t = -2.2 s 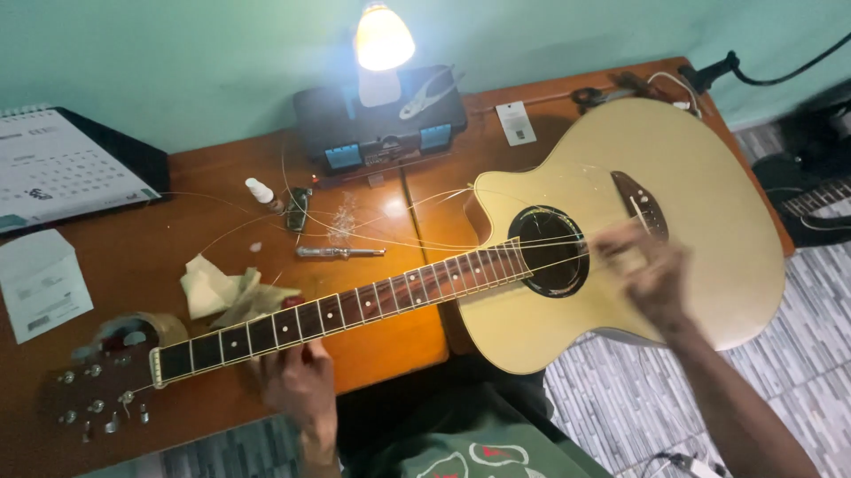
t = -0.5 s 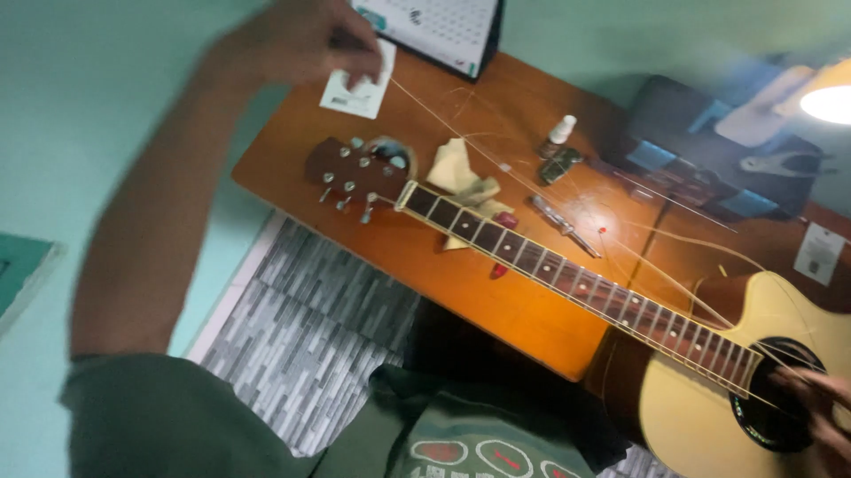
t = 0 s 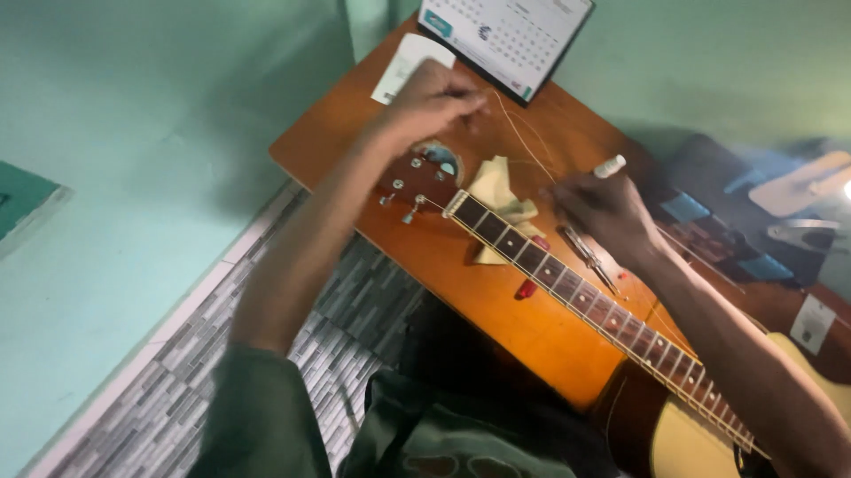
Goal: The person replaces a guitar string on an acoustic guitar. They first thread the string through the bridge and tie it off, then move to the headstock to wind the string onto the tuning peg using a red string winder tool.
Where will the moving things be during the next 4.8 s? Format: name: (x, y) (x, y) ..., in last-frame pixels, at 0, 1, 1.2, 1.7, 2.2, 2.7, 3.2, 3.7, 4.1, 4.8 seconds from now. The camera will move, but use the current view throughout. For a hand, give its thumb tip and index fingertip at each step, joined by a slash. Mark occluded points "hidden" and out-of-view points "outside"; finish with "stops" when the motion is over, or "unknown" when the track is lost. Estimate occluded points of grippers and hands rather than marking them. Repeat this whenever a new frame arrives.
bronze guitar string: (535, 157) (409, 167) (408, 171) (413, 172) (412, 174) (414, 174) (430, 160) (422, 171) (410, 175) (422, 169)
left hand: (486, 107)/(490, 114) (373, 169)/(376, 160) (369, 174)/(378, 169) (386, 185)/(387, 180) (388, 189)/(389, 180) (357, 166)/(344, 151) (378, 139)/(379, 125) (371, 150)/(364, 137) (398, 175)/(395, 168) (384, 176)/(382, 178)
right hand: (553, 186)/(568, 220) (410, 170)/(416, 176) (423, 169)/(418, 173) (429, 170)/(421, 174) (429, 173)/(420, 176) (419, 173)/(410, 171) (434, 163)/(430, 159) (424, 174)/(418, 170) (415, 176)/(412, 174) (438, 178)/(433, 164)

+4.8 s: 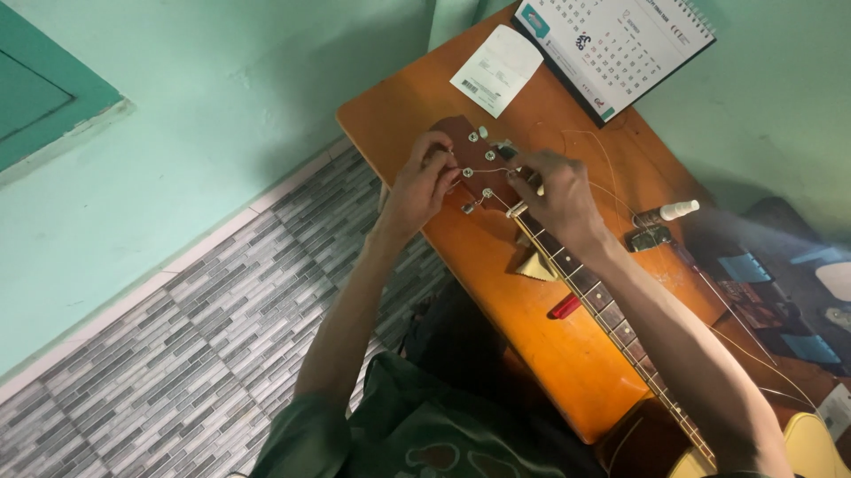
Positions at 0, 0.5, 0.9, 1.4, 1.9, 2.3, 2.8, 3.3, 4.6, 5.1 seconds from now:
red string winder: (564, 307) (564, 307) (564, 307) (564, 307) (564, 307) (569, 308) (576, 310) (489, 277) (442, 187) (442, 193)
left hand: (456, 168)/(452, 169) (453, 163)/(445, 165) (460, 169)/(453, 171) (459, 171)/(453, 172) (531, 299)/(543, 276) (559, 292)/(557, 291) (568, 314)/(563, 312) (515, 293)/(504, 269) (427, 188)/(425, 184) (429, 221)/(431, 207)

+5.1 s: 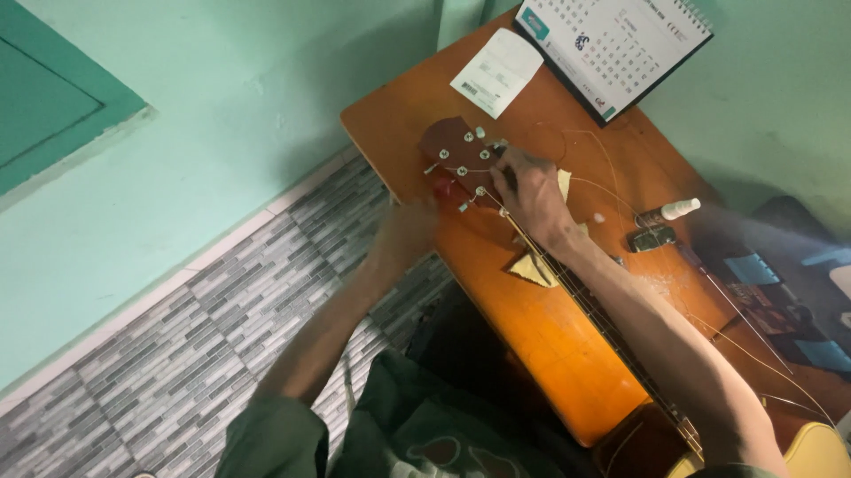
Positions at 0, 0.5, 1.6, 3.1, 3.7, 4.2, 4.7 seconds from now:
left hand: (429, 220)/(431, 206) (440, 221)/(440, 235) (420, 188)/(418, 187) (431, 208)/(431, 219) (414, 216)/(418, 210) (424, 230)/(431, 214) (424, 227)/(436, 197)
right hand: (492, 173)/(495, 176) (490, 184)/(492, 186) (499, 183)/(479, 180) (495, 186)/(476, 183) (496, 196)/(494, 202) (499, 194)/(494, 187) (493, 203)/(500, 208)

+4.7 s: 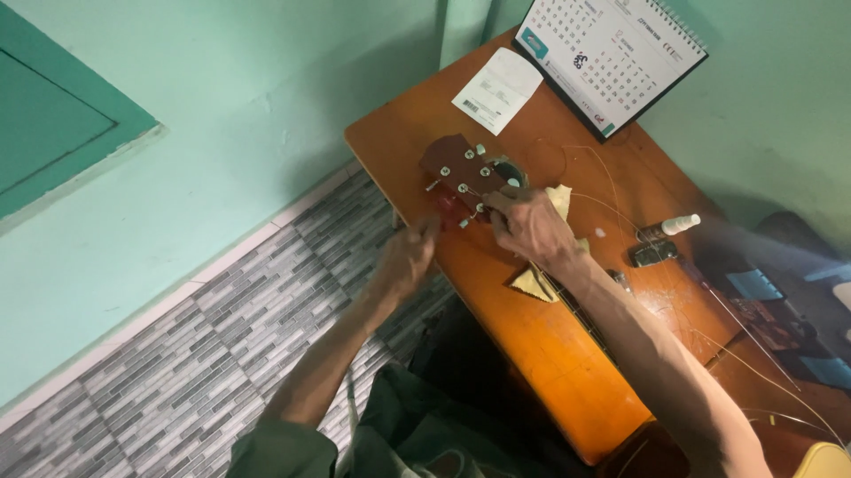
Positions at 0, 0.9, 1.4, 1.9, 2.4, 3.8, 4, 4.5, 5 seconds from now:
left hand: (425, 240)/(437, 211) (429, 242)/(431, 229) (434, 238)/(438, 218) (430, 224)/(425, 222) (414, 216)/(419, 209) (421, 218)/(425, 213) (429, 239)/(431, 240) (429, 227)/(430, 230) (423, 213)/(424, 215)
right hand: (493, 217)/(500, 221) (497, 210)/(501, 219) (492, 202)/(498, 211) (491, 209)/(493, 212) (489, 212)/(493, 217) (489, 215)/(487, 219) stops

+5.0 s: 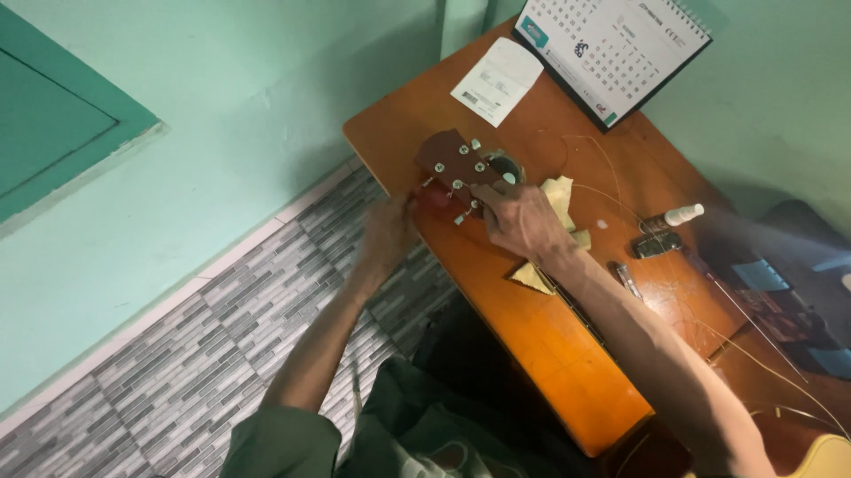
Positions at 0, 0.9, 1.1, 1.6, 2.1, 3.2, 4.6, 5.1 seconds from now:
bronze guitar string: (471, 187) (469, 188) (471, 191) (475, 188) (475, 187) (501, 199) (497, 204) (493, 204)
red string winder: (431, 198) (430, 199) (445, 209) (448, 206) (438, 195) (450, 201) (452, 206) (439, 204)
left hand: (422, 205)/(423, 208) (428, 218)/(422, 190) (438, 235)/(439, 220) (437, 227)/(440, 228) (429, 209)/(433, 204) (438, 225)/(439, 234) (442, 219)/(444, 230) (417, 214)/(419, 220)
right hand: (487, 204)/(483, 208) (486, 210)/(479, 212) (490, 211)/(482, 213) (490, 217)/(488, 215) (492, 210)/(496, 216) (531, 270)/(516, 195) (541, 274)/(513, 213) (541, 280)/(503, 213)

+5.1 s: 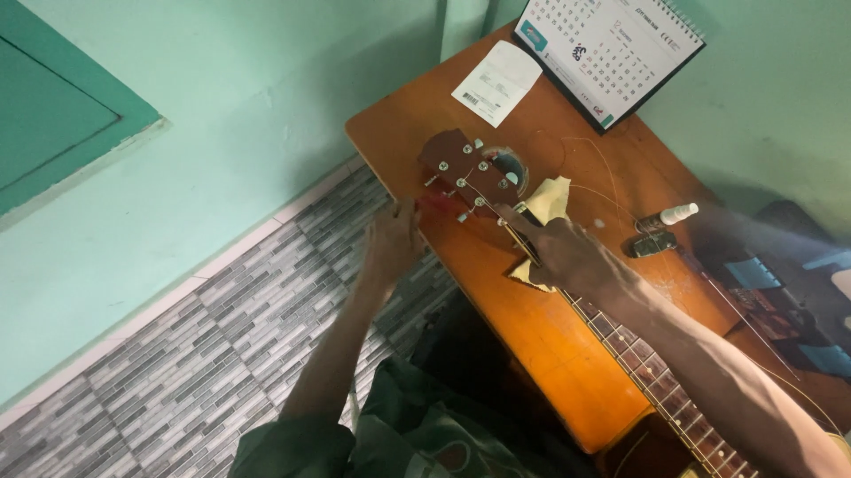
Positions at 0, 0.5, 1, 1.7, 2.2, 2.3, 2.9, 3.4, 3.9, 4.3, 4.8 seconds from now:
left hand: (415, 213)/(417, 218) (443, 221)/(448, 219) (438, 224)/(443, 222) (432, 198)/(431, 215) (421, 209)/(419, 213) (424, 213)/(421, 215) (441, 220)/(440, 224) (435, 237)/(442, 223) (438, 211)/(441, 226) (422, 201)/(422, 209) (425, 243)/(421, 239)
right hand: (536, 277)/(499, 212) (534, 277)/(501, 211) (533, 276)/(500, 212) (530, 276)/(500, 208) (527, 272)/(497, 207) (528, 271)/(497, 207) (533, 271)/(497, 210) (534, 270)/(497, 206) (523, 253)/(510, 205) (521, 258)/(507, 213) (517, 264)/(521, 205)

